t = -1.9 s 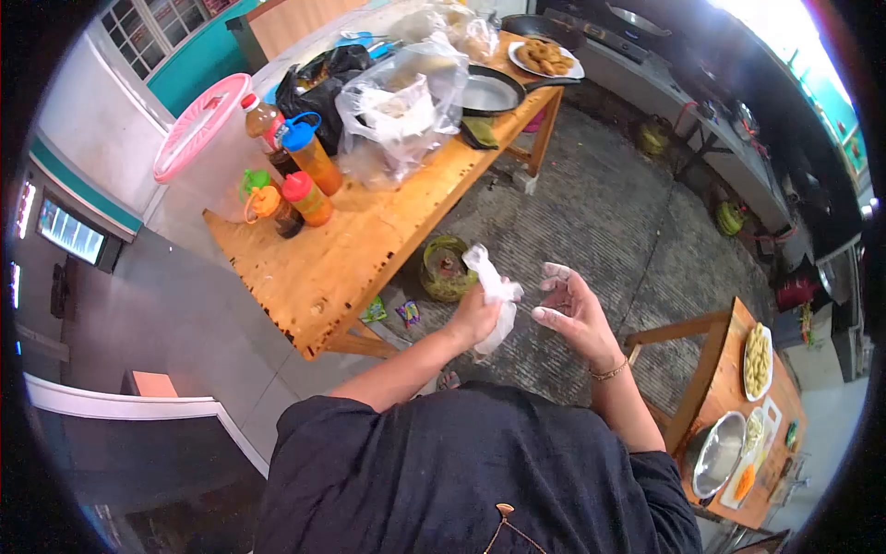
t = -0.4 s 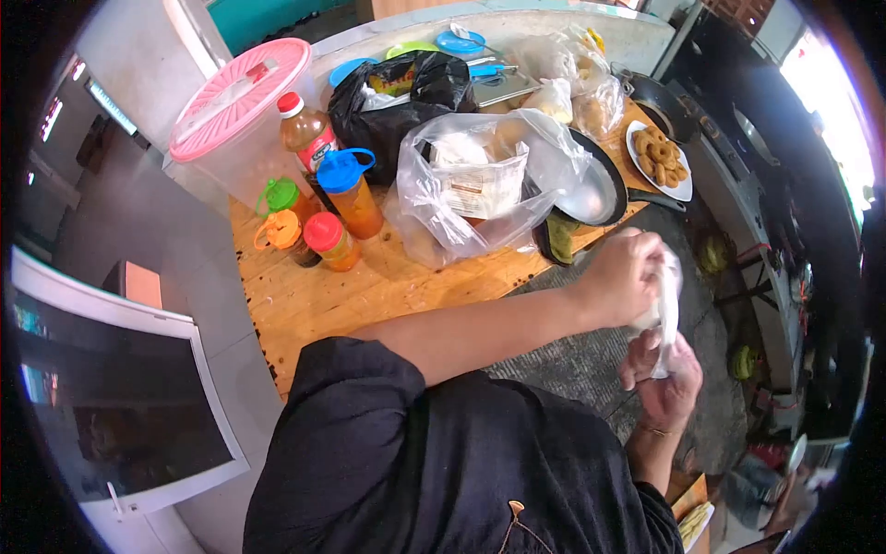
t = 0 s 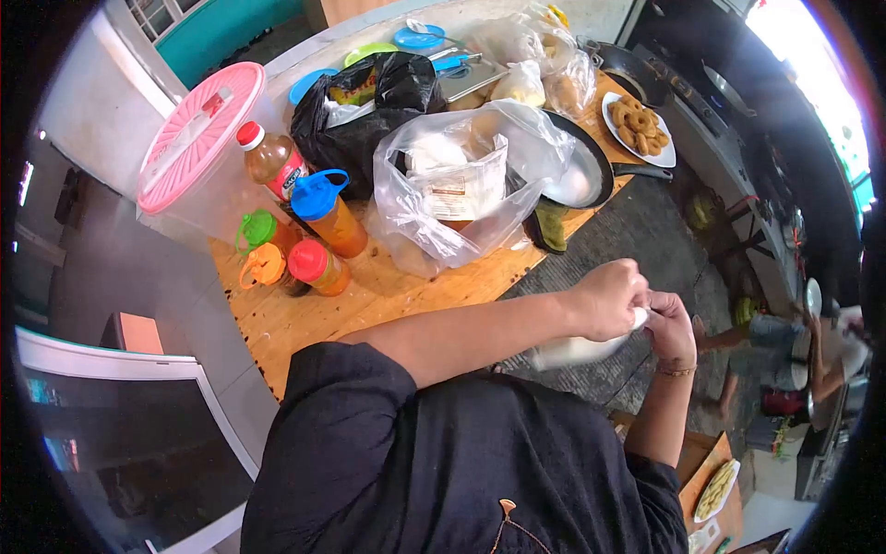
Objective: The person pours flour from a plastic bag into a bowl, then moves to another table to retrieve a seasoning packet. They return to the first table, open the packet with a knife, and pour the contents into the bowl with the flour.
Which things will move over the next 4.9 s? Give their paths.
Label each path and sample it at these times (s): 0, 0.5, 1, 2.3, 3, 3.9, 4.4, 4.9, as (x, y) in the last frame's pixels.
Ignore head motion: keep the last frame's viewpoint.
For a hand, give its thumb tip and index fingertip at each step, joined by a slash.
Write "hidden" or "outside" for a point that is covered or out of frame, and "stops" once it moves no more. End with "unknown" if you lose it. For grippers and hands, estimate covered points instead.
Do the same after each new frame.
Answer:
small plastic bag of flour: (588, 346) (588, 264) (629, 195) (636, 156) (446, 262) (450, 248) stops
large translucent plastic bag: (464, 187) (464, 187) (464, 187) (463, 188) (443, 183) (464, 188) (448, 194) (478, 181)
white printed ingredient packet: (460, 180) (460, 180) (460, 180) (460, 180) (460, 180) (473, 198) (459, 200) (488, 199)
left hand: (633, 308)/(634, 305) (584, 243)/(582, 241) (624, 191)/(622, 185) (412, 197)/(367, 157) (406, 226)/(364, 155) (448, 198)/(364, 126) (438, 196)/(350, 122) (439, 208)/(342, 124)
right hand: (636, 316)/(631, 310) (581, 280)/(598, 267) (637, 206)/(639, 200) (678, 131)/(660, 105) (461, 255)/(440, 243) (495, 212)/(499, 207) (432, 159)/(421, 151) (500, 168)/(490, 153)

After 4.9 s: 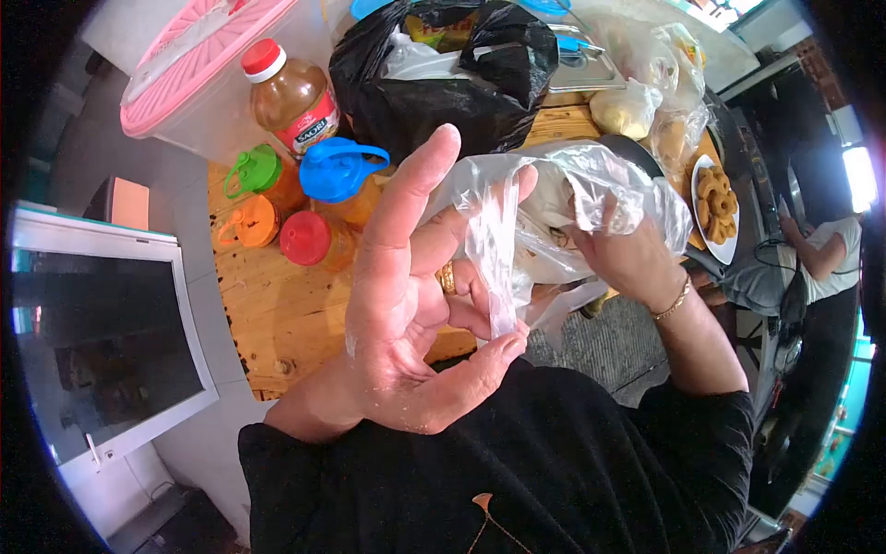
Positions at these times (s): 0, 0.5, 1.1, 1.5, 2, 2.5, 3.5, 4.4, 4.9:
large translucent plastic bag: (554, 229) (527, 232) (521, 229) (517, 227) (528, 231) (536, 224) (593, 196) stops
white printed ingredient packet: (551, 242) (511, 256) (496, 217) stops
clear plastic bag of seasoning packets: (651, 58) (651, 58) (651, 58) (651, 58) (651, 58) (651, 58) (651, 58) (643, 61) (668, 62)
left hand: (516, 342)/(410, 128) (548, 343)/(432, 98) (499, 335)/(407, 101) (533, 361)/(469, 137) (522, 378)/(500, 164) (512, 242)/(468, 131) (501, 301)/(446, 270) (500, 235)/(453, 174) (623, 224)/(634, 139)
right hand: (588, 227)/(584, 201) (506, 211)/(513, 178) (547, 236)/(563, 235) (512, 202)/(513, 197) (513, 331)/(514, 304) (639, 300)/(644, 277) (631, 118)/(627, 107) (683, 79)/(680, 67) (696, 54)/(695, 64)

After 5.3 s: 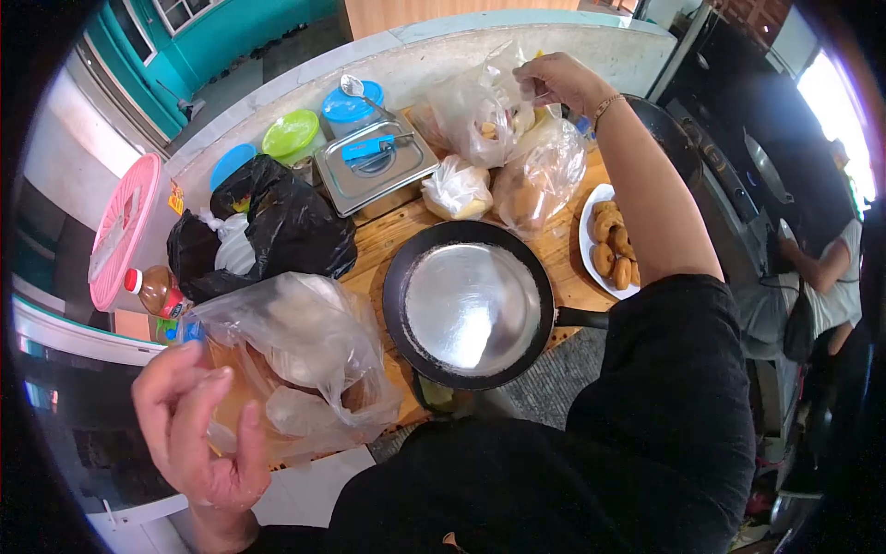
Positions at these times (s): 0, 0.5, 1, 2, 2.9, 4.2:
clear plastic bag of seasoning packets: (482, 111) (499, 107) (503, 92) (497, 104) (476, 113) (480, 109)
left hand: (242, 406)/(217, 372) (493, 183)/(497, 168) (505, 135)/(519, 108) (454, 101)/(446, 90) (464, 115)/(451, 99) (429, 119)/(424, 105)
right hand: (515, 72)/(522, 83) (552, 102)/(546, 90) (559, 99)/(554, 97) (539, 64)/(536, 61) (545, 81)/(537, 78) (529, 120)/(529, 116)

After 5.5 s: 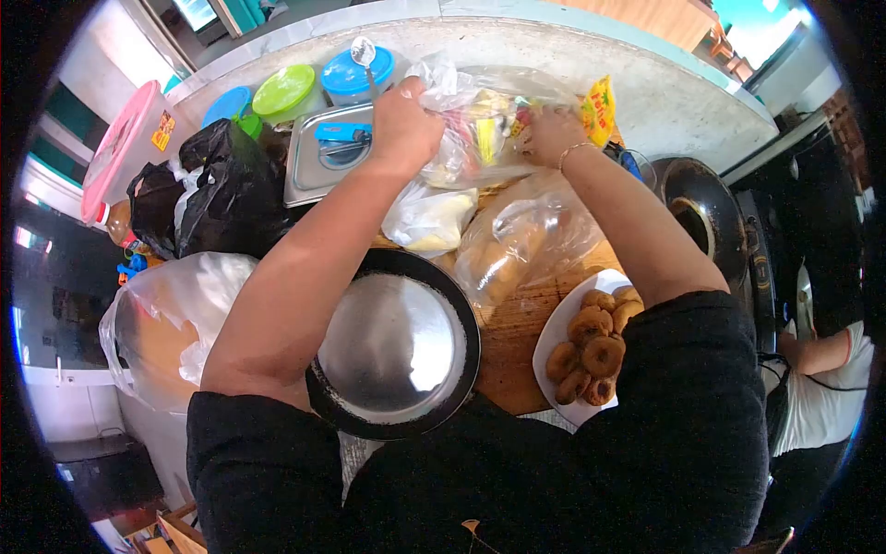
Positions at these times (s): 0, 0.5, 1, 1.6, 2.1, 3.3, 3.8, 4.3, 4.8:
clear plastic bag of seasoning packets: (485, 127) (487, 128) (505, 133) (511, 131) (497, 123) stops
clear plastic bag of brown food: (523, 242) (523, 242) (523, 242) (525, 249) (554, 254) (535, 203) (531, 247) (506, 284) (503, 268)
left hand: (429, 113)/(425, 95) (444, 116)/(440, 100) (491, 133)/(458, 83) (479, 171)/(468, 107) (503, 291)/(518, 255) (489, 175)/(481, 148) (487, 263)/(496, 206) (403, 157)/(413, 135) (143, 267)/(146, 228)
right hand: (533, 141)/(529, 114) (526, 155)/(528, 127) (522, 187)/(534, 181) (565, 220)/(570, 200) (591, 286)/(590, 282) (598, 130)/(589, 142) (590, 229)/(604, 234) (531, 293)/(501, 253) (522, 235)/(508, 217)

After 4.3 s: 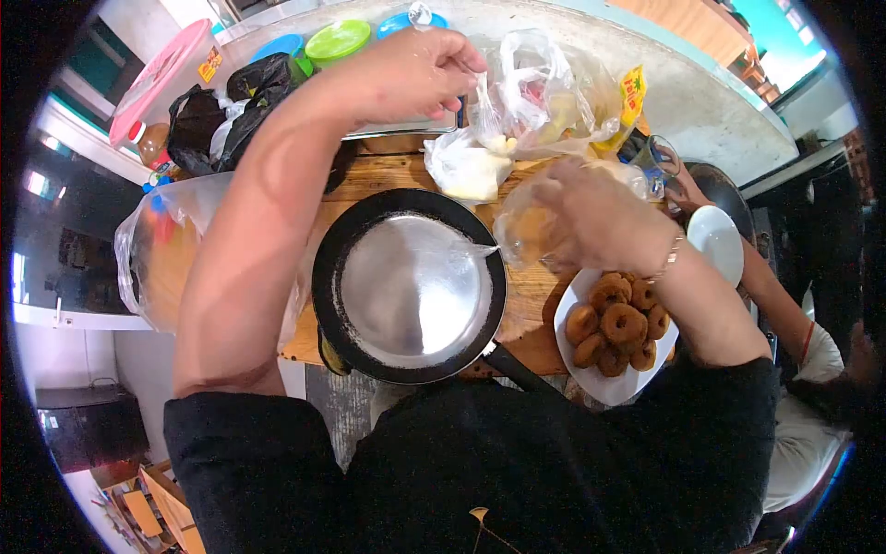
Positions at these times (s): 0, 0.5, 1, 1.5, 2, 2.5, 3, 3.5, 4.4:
large translucent plastic bag: (173, 256) (173, 256) (173, 256) (173, 256) (173, 256) (173, 256) (173, 256) (173, 256) (164, 275)
clear plastic bag of brown food: (547, 222) (548, 215) (564, 214) (624, 209) (666, 88) outside (562, 108) (599, 214) (365, 195)
black plastic bag: (228, 118) (228, 118) (228, 118) (228, 118) (228, 118) (228, 118) (228, 118) (207, 140) (184, 154)
left hand: (474, 87)/(479, 75) (190, 154)/(201, 119) (226, 179)/(241, 147) (281, 156)/(301, 128) (302, 55)/(361, 78) outside (223, 103)/(226, 87) (254, 165)/(248, 148) (208, 247)/(213, 240)
right hand: (567, 238)/(542, 197) (558, 191)/(546, 174) (618, 164)/(614, 162) (688, 119)/(691, 117) unknown

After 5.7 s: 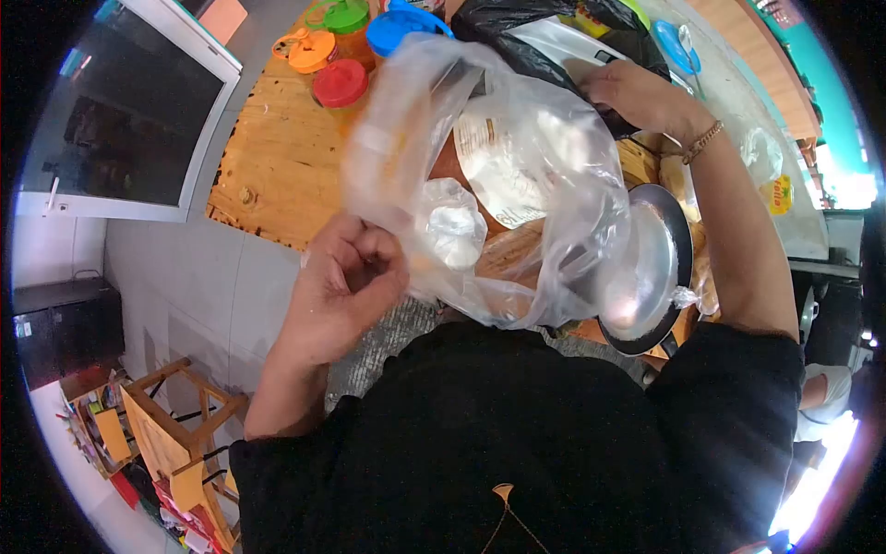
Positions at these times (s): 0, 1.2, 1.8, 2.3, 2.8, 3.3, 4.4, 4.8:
large translucent plastic bag: (491, 187) (611, 205) (525, 199) stops
clear plastic bag of seasoning packets: (759, 159) (759, 159) (759, 159) (743, 161) (731, 165) (723, 163) (723, 176) (736, 179)
black plastic bag: (554, 48) (560, 48) (579, 50) (678, 58) stops
left hand: (407, 278)/(395, 226) (555, 122)/(584, 110) (582, 146)/(580, 119) (686, 166)/(696, 133) (726, 137)/(719, 112) (714, 151)/(702, 128) (733, 167)/(730, 160) (770, 152)/(768, 143)
right hand: (594, 106)/(580, 98) (626, 127)/(618, 125) (586, 154)/(579, 157) (777, 122)/(773, 124) (774, 112)/(774, 119) (741, 167)/(741, 175) (738, 176)/(740, 177) (764, 163)/(763, 162)

